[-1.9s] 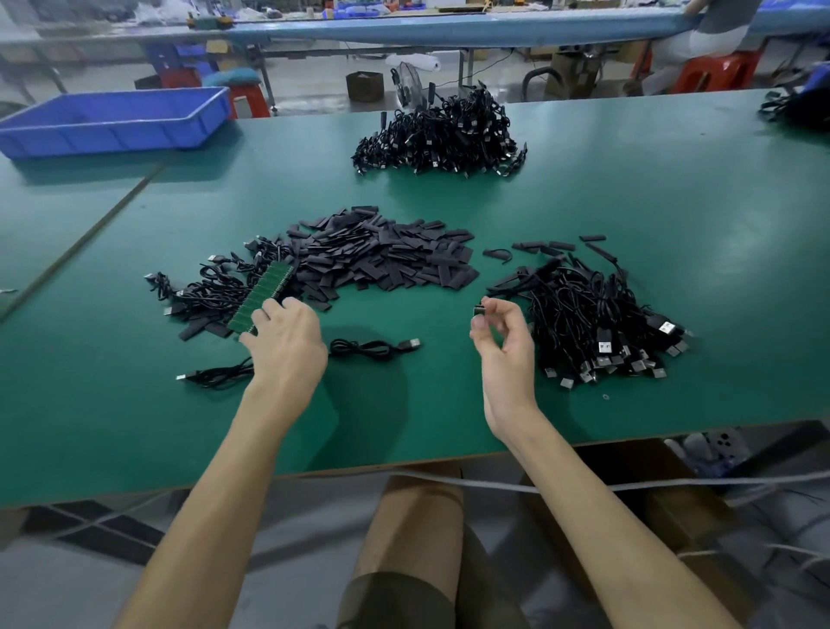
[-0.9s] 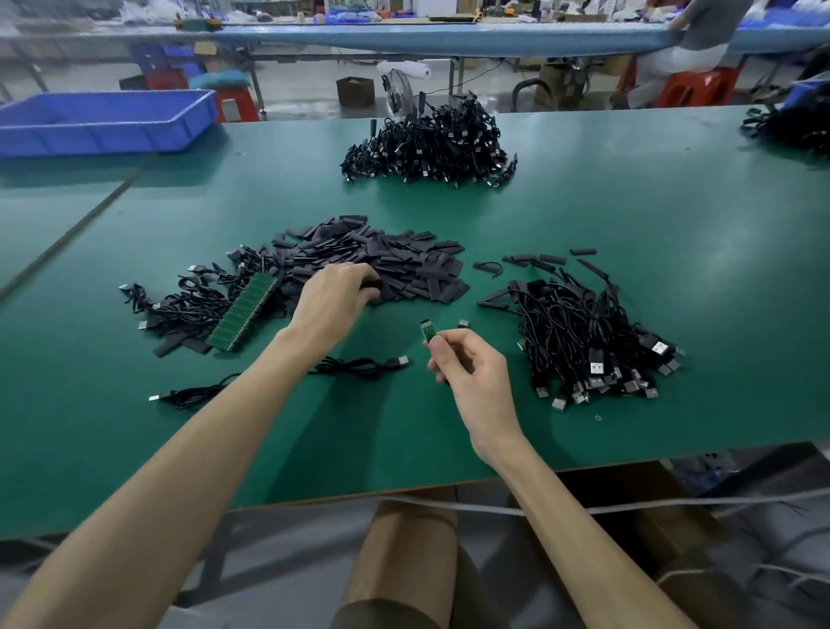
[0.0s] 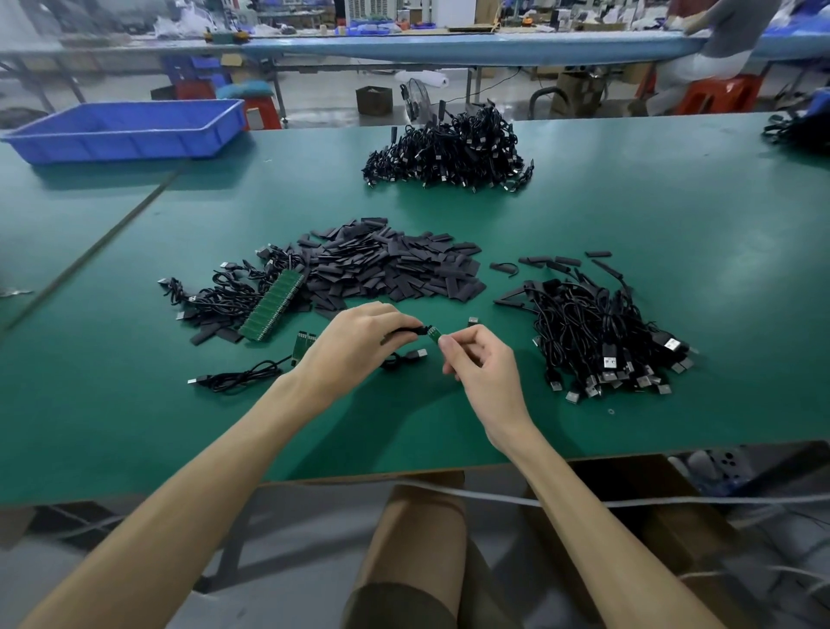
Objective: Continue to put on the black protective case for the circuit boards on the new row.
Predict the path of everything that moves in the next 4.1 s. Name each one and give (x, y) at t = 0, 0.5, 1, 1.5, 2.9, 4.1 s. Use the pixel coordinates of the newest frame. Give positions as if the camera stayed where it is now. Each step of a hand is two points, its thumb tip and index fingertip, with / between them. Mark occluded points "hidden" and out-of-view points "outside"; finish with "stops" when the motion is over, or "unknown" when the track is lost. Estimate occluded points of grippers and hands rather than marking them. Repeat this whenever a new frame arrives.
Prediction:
flat black protective sleeve: (414, 331) (410, 335) (409, 349) (410, 353) stops
left hand: (412, 334)/(416, 322) (408, 338)/(411, 324) (391, 350)/(408, 334) (393, 355)/(411, 339) (399, 359)/(413, 346) (388, 358)/(409, 347)
right hand: (443, 337)/(445, 351) (437, 341)/(441, 359) (426, 353)/(432, 367) (430, 349)/(435, 362) (429, 348)/(434, 365) (430, 355)/(428, 354)

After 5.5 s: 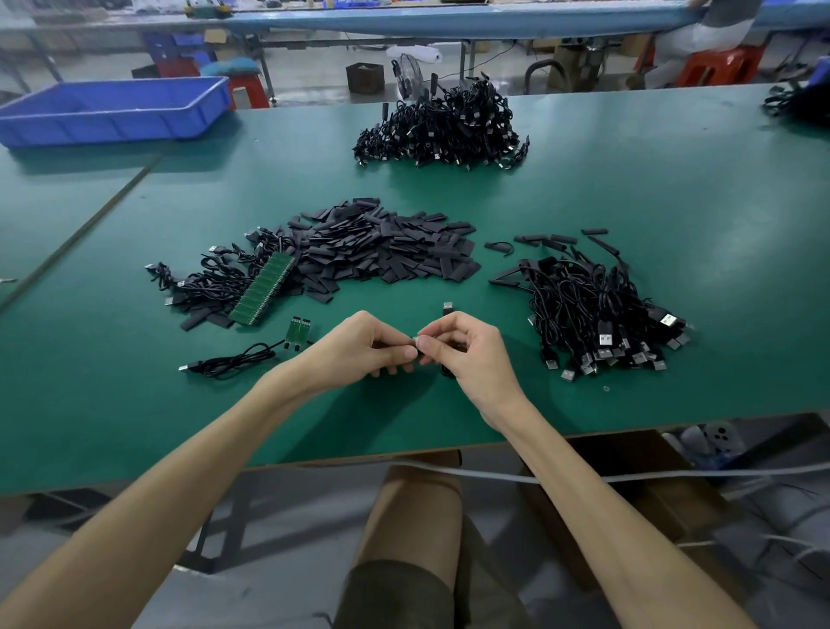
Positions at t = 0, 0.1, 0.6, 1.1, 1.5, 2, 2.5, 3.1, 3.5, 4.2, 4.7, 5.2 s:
black USB cable with small green circuit board: (451, 346) (452, 348) (449, 347) (449, 347) (452, 340) (448, 320) (534, 246) (563, 283) (563, 294) hidden hidden hidden
black USB cable with small green circuit board: hidden hidden hidden hidden (356, 342) (356, 342) (356, 342) (356, 342) (356, 342) (369, 356) (418, 396) (427, 405)
black USB cable with small green circuit board: (232, 363) (232, 363) (232, 363) (232, 363) (232, 363) (232, 363) (232, 363) (232, 363) (232, 363) (215, 367) (373, 364) (388, 369)
flat black protective sleeve: (411, 348) (412, 347) (412, 347) (413, 339) (445, 294) (469, 290) (530, 209) (535, 259) (545, 255) hidden hidden hidden
left hand: (414, 350)/(420, 363) (414, 351)/(424, 361) (404, 348)/(419, 340) (400, 343)/(412, 332) (432, 354)/(437, 329) (452, 338)/(450, 321) (546, 268)/(530, 260) (571, 312)/(548, 317) (552, 283)/(547, 296) (299, 340)/(292, 331) (412, 335)/(410, 331) (415, 341)/(412, 341)
right hand: (417, 342)/(423, 339) (417, 343)/(423, 340) (417, 340)/(424, 337) (427, 332)/(427, 332) (449, 314)/(453, 311) (486, 304)/(473, 301) (456, 330)/(449, 326) (503, 312)/(474, 305) (479, 314)/(456, 309) (455, 331)/(442, 325) (423, 333)/(425, 326) (425, 339)/(437, 346)

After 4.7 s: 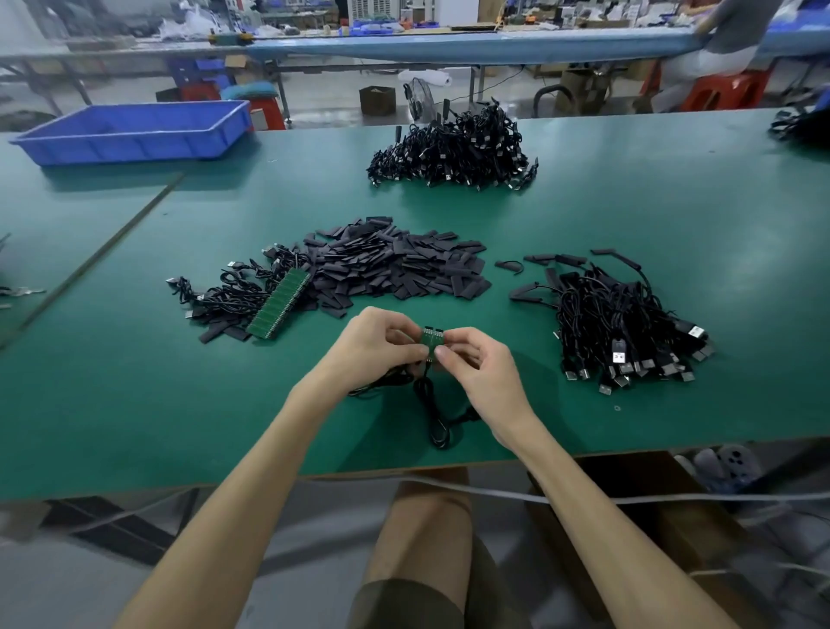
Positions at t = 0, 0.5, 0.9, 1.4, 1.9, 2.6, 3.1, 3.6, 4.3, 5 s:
black USB cable with small green circuit board: (434, 412) (443, 422) (441, 402) (450, 383) (454, 384) (467, 381) (466, 384) (457, 395) (454, 402) (456, 408)
black USB cable with small green circuit board: (386, 380) (402, 385) (297, 380) (279, 349) stops
flat black protective sleeve: hidden hidden hidden hidden hidden (435, 320) (433, 327) (431, 334) (433, 348) (436, 356)
left hand: (425, 352)/(423, 348) (428, 357)/(425, 358) (373, 339)/(379, 335) (371, 296)/(396, 273) (410, 290)/(411, 280) (433, 325)/(436, 311) (427, 332)/(428, 319) (420, 335)/(422, 318) (402, 340)/(431, 338) (428, 356)/(433, 346)
right hand: (436, 350)/(438, 343) (437, 356)/(449, 363) (455, 339)/(457, 345) (465, 336)/(451, 332) (455, 340)/(436, 337) (467, 332)/(467, 332) (464, 337)/(460, 339) (453, 342)/(448, 348) (448, 346)/(450, 346) (447, 348)/(444, 345)

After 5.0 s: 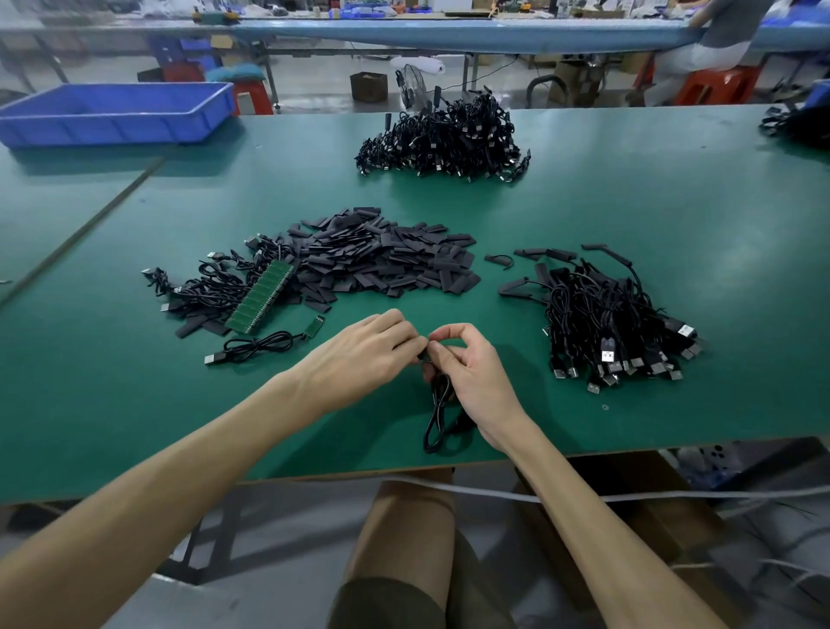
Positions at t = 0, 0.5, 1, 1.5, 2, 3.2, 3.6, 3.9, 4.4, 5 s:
black USB cable with small green circuit board: (438, 410) (436, 412) (436, 412) (437, 414) (435, 414) (429, 412) (431, 414) (431, 416) (443, 404) (425, 353)
flat black protective sleeve: (421, 353) (421, 354) (414, 353) (423, 356) (418, 348) (418, 348) (423, 348) (423, 351) (415, 343) (457, 311)
left hand: (413, 353)/(418, 343) (400, 354)/(413, 347) (377, 352)/(407, 347) (396, 350)/(413, 349) (378, 342)/(416, 346) (390, 346)/(418, 343) (391, 345)/(424, 344) (398, 349)/(424, 352) (400, 336)/(418, 335) (442, 351)/(438, 359)
right hand: (433, 344)/(430, 342) (428, 344)/(426, 342) (424, 345)/(419, 339) (430, 344)/(417, 335) (429, 334)/(417, 336) (424, 344)/(414, 337) (428, 344)/(419, 335) (428, 345)/(420, 337) (434, 336)/(426, 335) (468, 326)/(464, 313)

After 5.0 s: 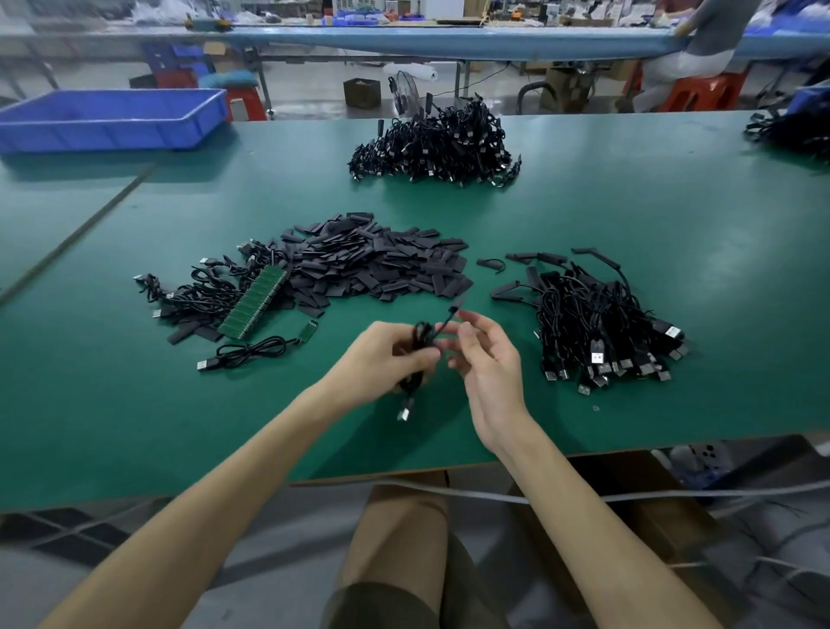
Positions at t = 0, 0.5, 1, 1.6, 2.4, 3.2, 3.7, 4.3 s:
black USB cable with small green circuit board: (419, 357) (553, 280) (567, 308) (557, 320) hidden hidden hidden hidden
black USB cable with small green circuit board: (250, 350) (250, 350) (250, 350) (226, 356) (412, 389) (431, 380) (434, 378) (446, 392)
flat black protective sleeve: (450, 315) (557, 246) hidden hidden hidden hidden hidden hidden
left hand: (435, 354)/(432, 362) (569, 286)/(541, 301) (577, 294)/(547, 312) (308, 326)/(282, 320) (424, 325)/(414, 327) (362, 288)/(367, 275) (400, 291)/(393, 286) (426, 345)/(429, 356)
right hand: (462, 329)/(457, 316) (447, 341)/(439, 326) (450, 337)/(441, 328) (441, 347)/(433, 335) (425, 337)/(419, 342) (439, 332)/(428, 344) (441, 333)/(440, 340) (433, 341)/(427, 345)

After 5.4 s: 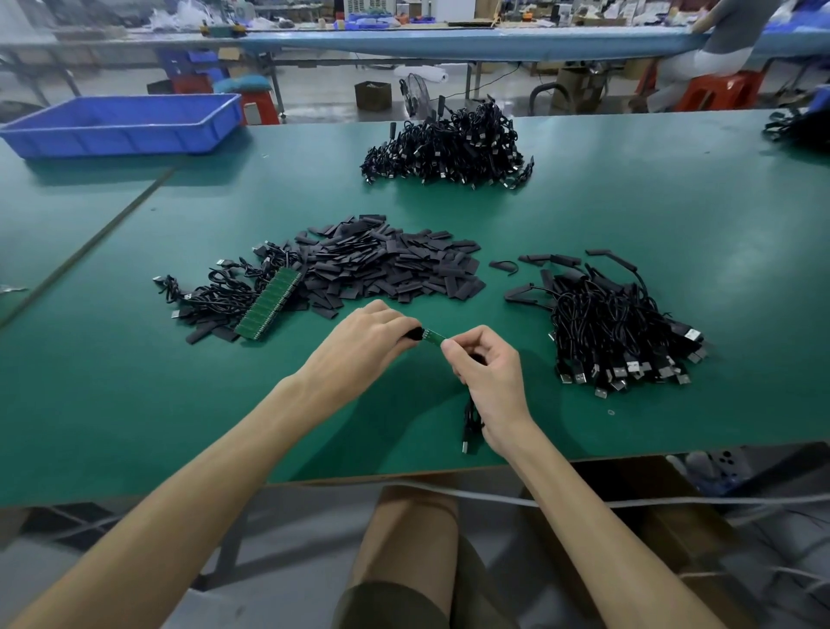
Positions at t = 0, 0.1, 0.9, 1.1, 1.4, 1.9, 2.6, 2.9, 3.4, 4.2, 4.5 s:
black USB cable with small green circuit board: (473, 402) (474, 403) (471, 409) (471, 409) (469, 419) (460, 418) (456, 424) (455, 427) (447, 416) (456, 414) (455, 414)
flat black protective sleeve: (414, 333) (415, 335) (414, 349) (414, 348) (420, 357) (418, 357) (410, 365) (412, 364) (398, 364) (396, 376) (395, 375)
left hand: (416, 337)/(416, 325) (414, 339)/(413, 327) (409, 351)/(418, 333) (407, 355)/(408, 339) (406, 366)/(417, 351) (415, 359)/(408, 357) (404, 366)/(398, 374) (404, 362)/(401, 375) (396, 366)/(400, 386) (397, 374)/(412, 392) (399, 371)/(412, 391)
right hand: (443, 343)/(452, 354) (441, 344)/(451, 356) (438, 346)/(446, 361) (436, 346)/(443, 361) (426, 355)/(432, 369) (431, 348)/(429, 369) (418, 347)/(427, 378) (417, 347)/(425, 380) (413, 367)/(414, 361) (414, 373)/(413, 365) (411, 375)/(410, 368)

